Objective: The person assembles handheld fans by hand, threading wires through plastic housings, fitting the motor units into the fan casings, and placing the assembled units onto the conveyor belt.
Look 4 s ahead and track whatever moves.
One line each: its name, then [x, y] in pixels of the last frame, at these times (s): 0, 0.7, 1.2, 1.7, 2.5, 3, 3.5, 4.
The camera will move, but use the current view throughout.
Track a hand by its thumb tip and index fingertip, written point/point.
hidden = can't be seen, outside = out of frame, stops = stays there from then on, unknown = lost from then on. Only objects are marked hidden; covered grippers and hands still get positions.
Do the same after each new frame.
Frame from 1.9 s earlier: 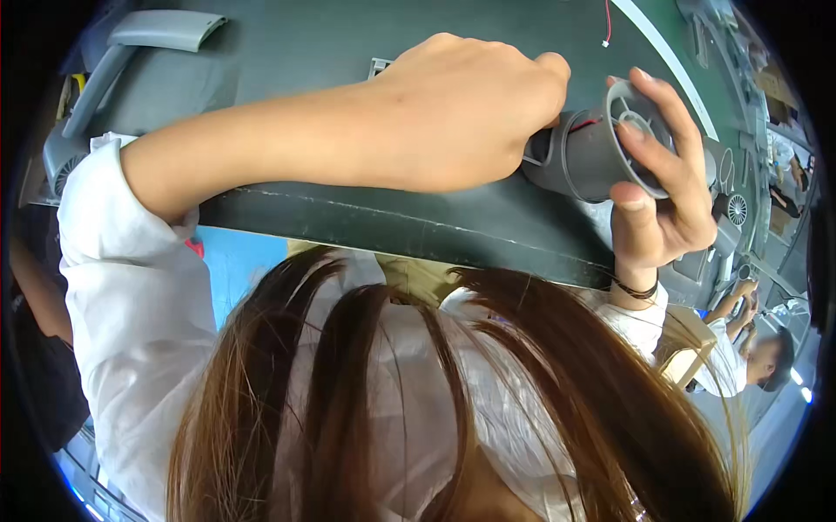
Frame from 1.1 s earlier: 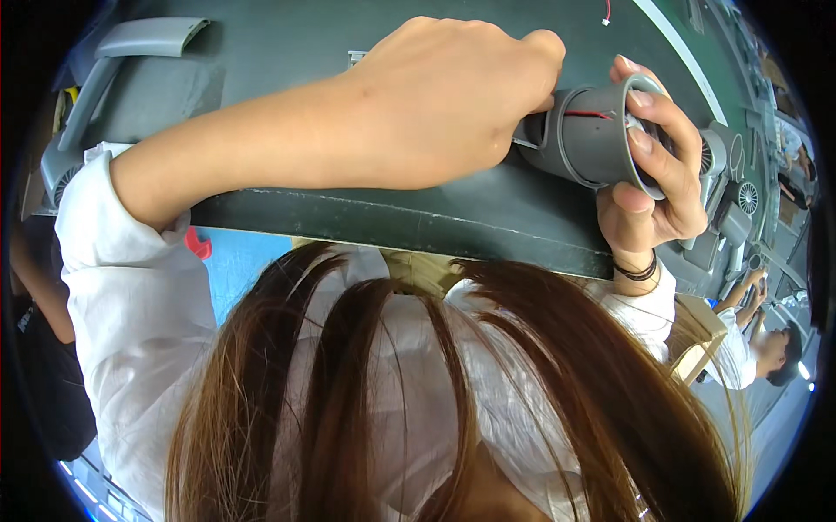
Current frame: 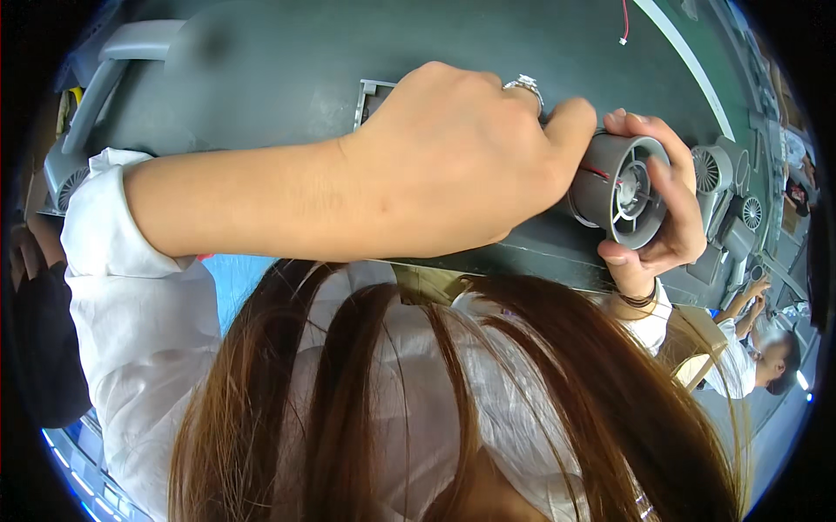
gray cylindrical motor unit with red wire: [619, 191] [625, 190] [630, 178] [616, 187] [666, 298] [597, 305] [581, 304] [570, 288]
gray fan casing with handle: [376, 102] [389, 93] [403, 84] [387, 104] [632, 216] [563, 245] [533, 255] [517, 247]
left hand: [491, 147]/[532, 121] [522, 173]/[510, 163] [540, 166]/[514, 164] [521, 175]/[491, 173] [533, 236]/[545, 222] [493, 280]/[499, 270] [471, 288]/[465, 276] [464, 275]/[466, 275]
right hand: [584, 257]/[634, 159] [605, 261]/[655, 133] [619, 243]/[663, 117] [603, 247]/[640, 123] [604, 331]/[714, 258] [532, 329]/[639, 273] [504, 331]/[628, 259] [500, 321]/[610, 239]

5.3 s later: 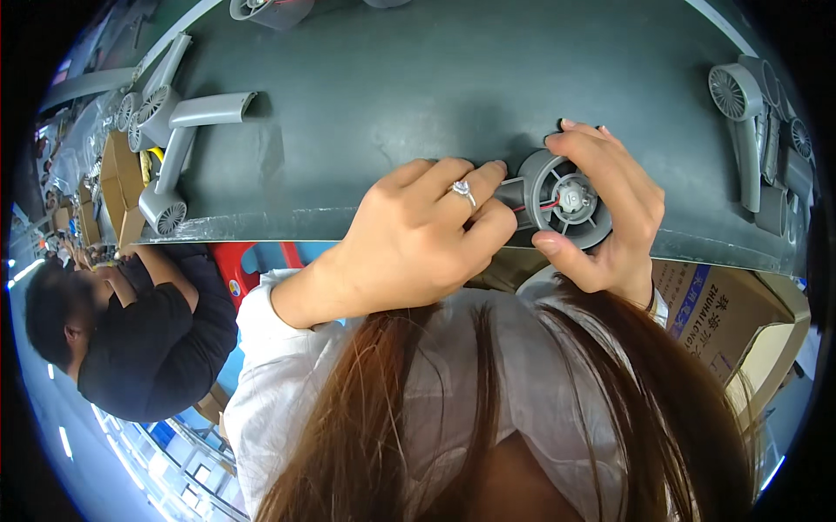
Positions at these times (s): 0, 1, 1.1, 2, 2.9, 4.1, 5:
gray cylindrical motor unit with red wire: [570, 200] [580, 190] [580, 187] [655, 204] hidden hidden hidden
gray fan casing with handle: [511, 204] [521, 194] [521, 191] [550, 203] outside hidden hidden
gray cylindrical motor unit with red wire: [270, 8] [270, 8] [270, 8] [270, 8] [270, 8] [388, 52] [555, 149]
left hand: [462, 228]/[471, 216] [472, 230]/[459, 220] [472, 228]/[450, 218] [461, 225]/[448, 223] unknown
right hand: [527, 225]/[554, 145] [519, 228]/[558, 138] [520, 226]/[557, 139] [524, 243]/[564, 141] [562, 202]/[582, 156] [633, 208]/[632, 119] [551, 194]/[569, 97]

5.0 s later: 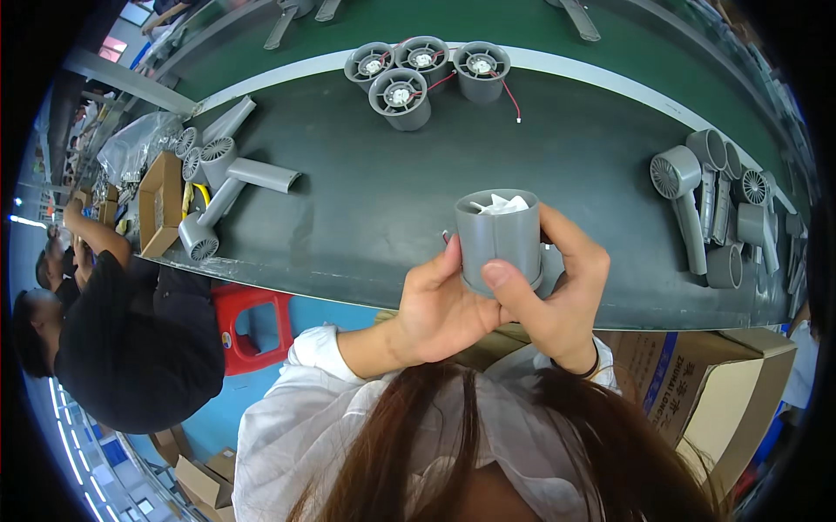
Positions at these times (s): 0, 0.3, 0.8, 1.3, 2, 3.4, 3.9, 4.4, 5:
gray cylindrical motor unit with red wire: [499, 240] [513, 218] [541, 225] [521, 265] [524, 285] [530, 273] [559, 270] [556, 256] [555, 278]
left hand: [434, 226]/[516, 227] [463, 199]/[530, 212] [529, 265]/[500, 223] [485, 215]/[495, 230] [517, 213]/[533, 232] [525, 273]/[532, 238] [511, 257]/[514, 219] [505, 251]/[510, 258] [505, 256]/[501, 273]
right hand: [491, 268]/[510, 205] [485, 256]/[540, 153] [595, 203]/[534, 191] [563, 232]/[527, 264] [467, 347]/[516, 234] [566, 238]/[593, 192] [603, 264]/[540, 230] [599, 228]/[538, 222] [553, 271]/[537, 238]

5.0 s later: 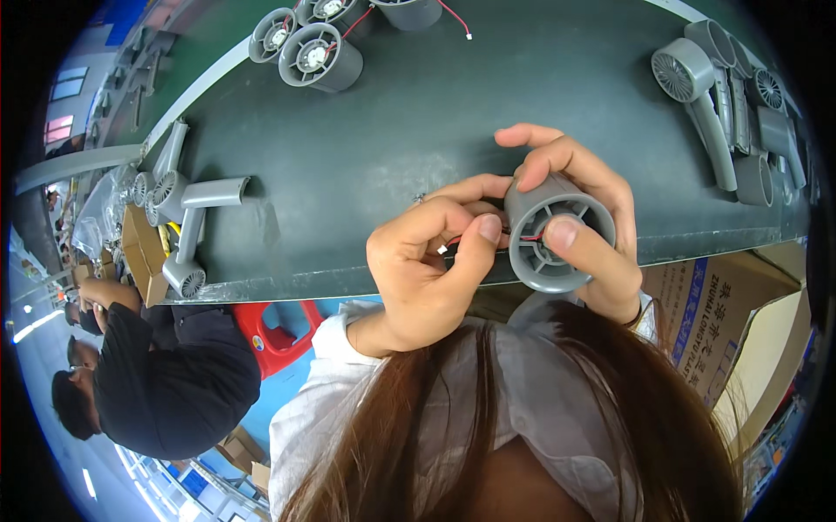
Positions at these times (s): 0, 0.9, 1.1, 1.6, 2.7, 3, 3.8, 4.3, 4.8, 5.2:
gray cylindrical motor unit with red wire: [558, 235] [553, 227] [554, 228] [567, 238] [531, 227] [541, 238] [598, 222] [674, 214] [663, 238] [622, 231]
gray fan casing with handle: [195, 194] [195, 194] [195, 194] [195, 194] [195, 194] [195, 194] [201, 169] [456, 228] [494, 200] [511, 210]
left hand: [489, 215]/[489, 236] [494, 209]/[483, 230] [492, 210]/[483, 231] [490, 214]/[486, 240] [454, 178]/[459, 207] [402, 181]/[412, 195] [215, 199]/[198, 186] [395, 254]/[407, 251] [451, 230]/[465, 215] [513, 232]/[508, 179]
right hand: [553, 231]/[525, 185] [539, 224]/[525, 175] [543, 226]/[528, 175] [579, 239]/[538, 179] [479, 278]/[507, 200] [493, 310]/[524, 226] [556, 255]/[588, 194] [629, 261]/[697, 162] [608, 259]/[621, 223] [582, 260]/[579, 222]

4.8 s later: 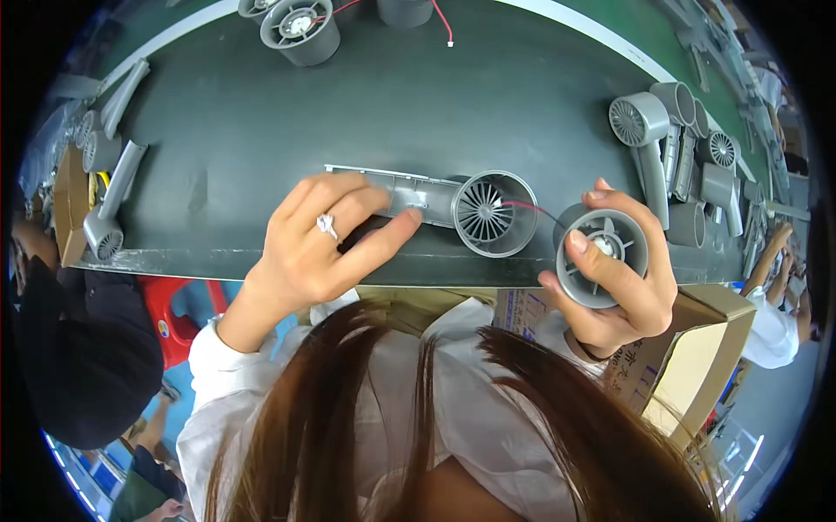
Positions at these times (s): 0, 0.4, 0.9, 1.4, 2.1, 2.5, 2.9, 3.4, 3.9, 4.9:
gray cylindrical motor unit with red wire: [600, 254] [560, 245] [569, 250] [555, 238] [524, 204] [530, 229] [526, 233] [511, 245] [506, 244] [496, 182]
gray fan casing with handle: [435, 202] [449, 215] [477, 211] [474, 206] [476, 224] [481, 224] [456, 209] [448, 214] [444, 214] [437, 201]
left hand: [385, 228]/[405, 212] [446, 238]/[454, 184] [468, 225]/[465, 202] [469, 234]/[461, 215] [472, 228]/[459, 220] [468, 241]/[464, 227] [457, 244]/[449, 228] [443, 251]/[438, 233] [449, 246]/[433, 233] [435, 207]/[428, 199]
right hand: [540, 272]/[563, 235] [516, 270]/[522, 230] [518, 290]/[547, 228] [503, 282]/[530, 220] [481, 285]/[506, 190] [486, 303]/[529, 211] [474, 254]/[543, 183] [464, 262]/[533, 212] [469, 265]/[526, 188] [466, 221]/[492, 113]

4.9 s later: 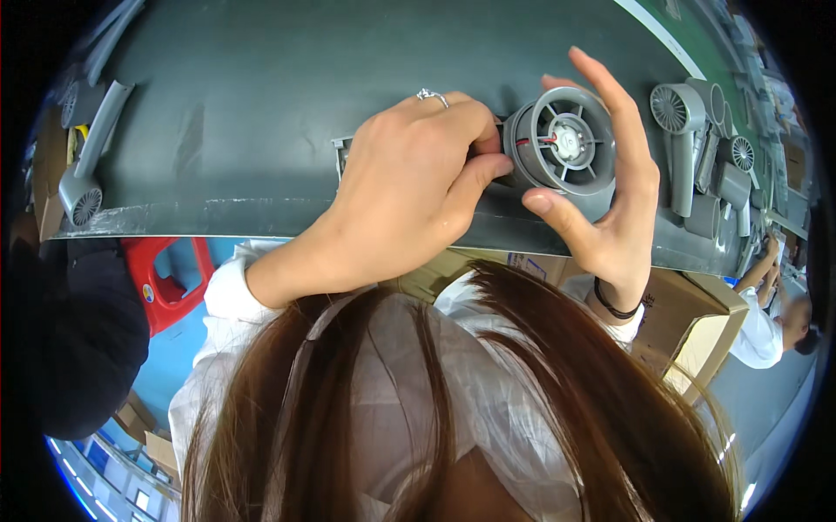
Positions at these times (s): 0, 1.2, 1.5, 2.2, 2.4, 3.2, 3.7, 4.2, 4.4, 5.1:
gray cylindrical motor unit with red wire: [564, 142] [544, 177] [541, 167] [544, 164] [545, 173] [536, 190] [529, 196] stops
gray fan casing with handle: [502, 151] [480, 161] [477, 175] [479, 159] [483, 163] [480, 171] [467, 184] [462, 185] [460, 185] [467, 189]
left hand: [484, 159]/[478, 148] [450, 166]/[437, 160] [449, 166]/[424, 168] [438, 147]/[441, 151] [441, 155]/[447, 158] [429, 170]/[443, 163] [407, 197]/[409, 191] [402, 192]/[409, 190] [402, 189]/[410, 185] [430, 191]/[429, 190]
right hand: [527, 179]/[567, 69] [484, 253]/[575, 79] [488, 259]/[546, 110] [537, 228]/[560, 102] [549, 234]/[562, 111] [503, 219]/[524, 125] [491, 213]/[520, 136] [489, 231]/[520, 131] stops

